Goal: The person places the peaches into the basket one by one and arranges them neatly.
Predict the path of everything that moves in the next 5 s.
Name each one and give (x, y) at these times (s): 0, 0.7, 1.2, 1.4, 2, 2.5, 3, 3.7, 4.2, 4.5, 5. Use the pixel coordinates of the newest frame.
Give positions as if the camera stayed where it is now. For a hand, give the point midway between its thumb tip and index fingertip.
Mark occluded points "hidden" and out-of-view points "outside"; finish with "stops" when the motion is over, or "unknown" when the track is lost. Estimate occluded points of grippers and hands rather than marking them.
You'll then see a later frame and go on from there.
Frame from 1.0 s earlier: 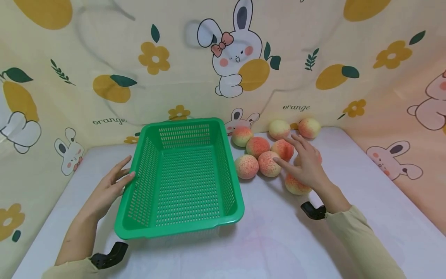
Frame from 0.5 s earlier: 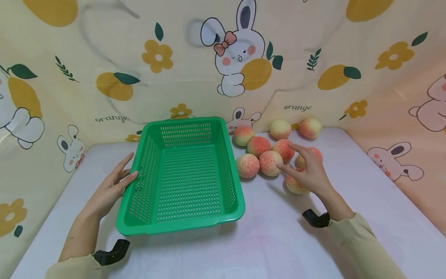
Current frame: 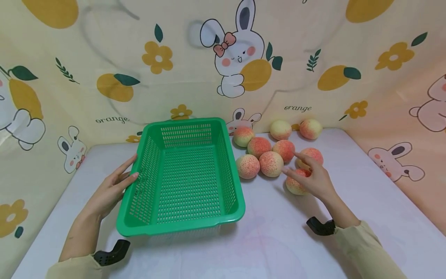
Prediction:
pink and yellow peach: (298, 182) (300, 182) (300, 182) (299, 180) (291, 168) (277, 158) (258, 148) (232, 135) (215, 130) (204, 128) (188, 130)
right hand: (294, 160) (301, 171) (303, 175) (304, 173) (293, 162) (281, 150) (262, 140) (235, 126) (218, 121) (207, 119) (191, 121)

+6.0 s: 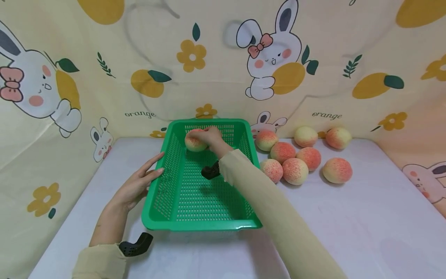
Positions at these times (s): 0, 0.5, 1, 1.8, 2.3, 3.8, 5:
pink and yellow peach: (197, 140) (196, 146) (191, 147) stops
right hand: (200, 133) (200, 140) (197, 140) (199, 133) (207, 131) (267, 143) (294, 156)

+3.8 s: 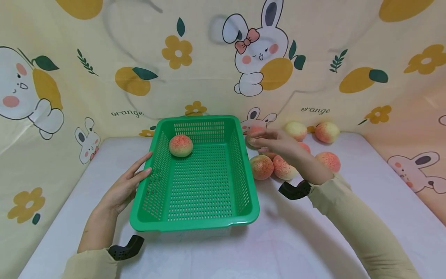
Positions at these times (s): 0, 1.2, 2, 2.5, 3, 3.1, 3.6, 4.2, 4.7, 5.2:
pink speckled peach: (284, 167) (284, 167) (285, 168) (295, 174) (297, 175) (297, 175) (297, 165) (287, 152) (269, 139) (248, 131)
right hand: (256, 140) (284, 152) (287, 162) (298, 167) (301, 170) (301, 170) (302, 160) (289, 146) (273, 133) (253, 125)

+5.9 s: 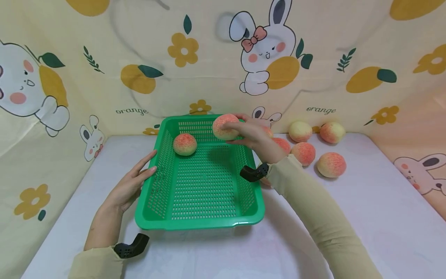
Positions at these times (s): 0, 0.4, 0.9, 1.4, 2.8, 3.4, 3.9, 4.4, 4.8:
pink speckled peach: (226, 127) (219, 128) (210, 133) (209, 138) (209, 144) stops
right hand: (230, 121) (221, 121) (211, 127) (211, 133) (209, 135) unknown

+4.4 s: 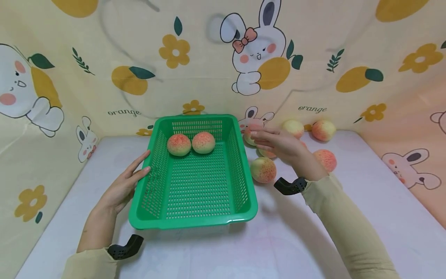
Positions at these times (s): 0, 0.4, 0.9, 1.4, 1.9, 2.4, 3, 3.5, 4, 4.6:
pale yellow and pink peach: (263, 170) (263, 170) (263, 170) (263, 170) (263, 170) (262, 172) (261, 165) (261, 152) (255, 140) (236, 134)
right hand: (255, 133) (267, 140) (273, 149) (271, 155) (269, 161) (266, 164) (265, 157) (266, 143) (258, 132) (241, 125)

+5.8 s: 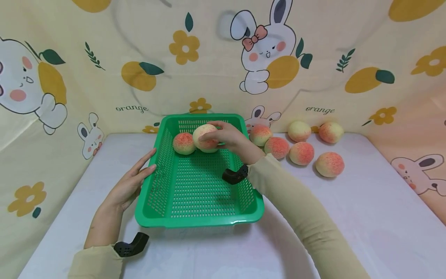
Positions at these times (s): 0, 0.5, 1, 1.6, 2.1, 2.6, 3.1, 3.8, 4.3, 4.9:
pale yellow and pink peach: (206, 137) (193, 150) (187, 162) (182, 162) (181, 162) (191, 163) stops
right hand: (207, 131) (193, 144) (189, 155) (188, 155) (188, 149) (194, 140) (217, 130) (249, 125) (272, 123) (280, 128)

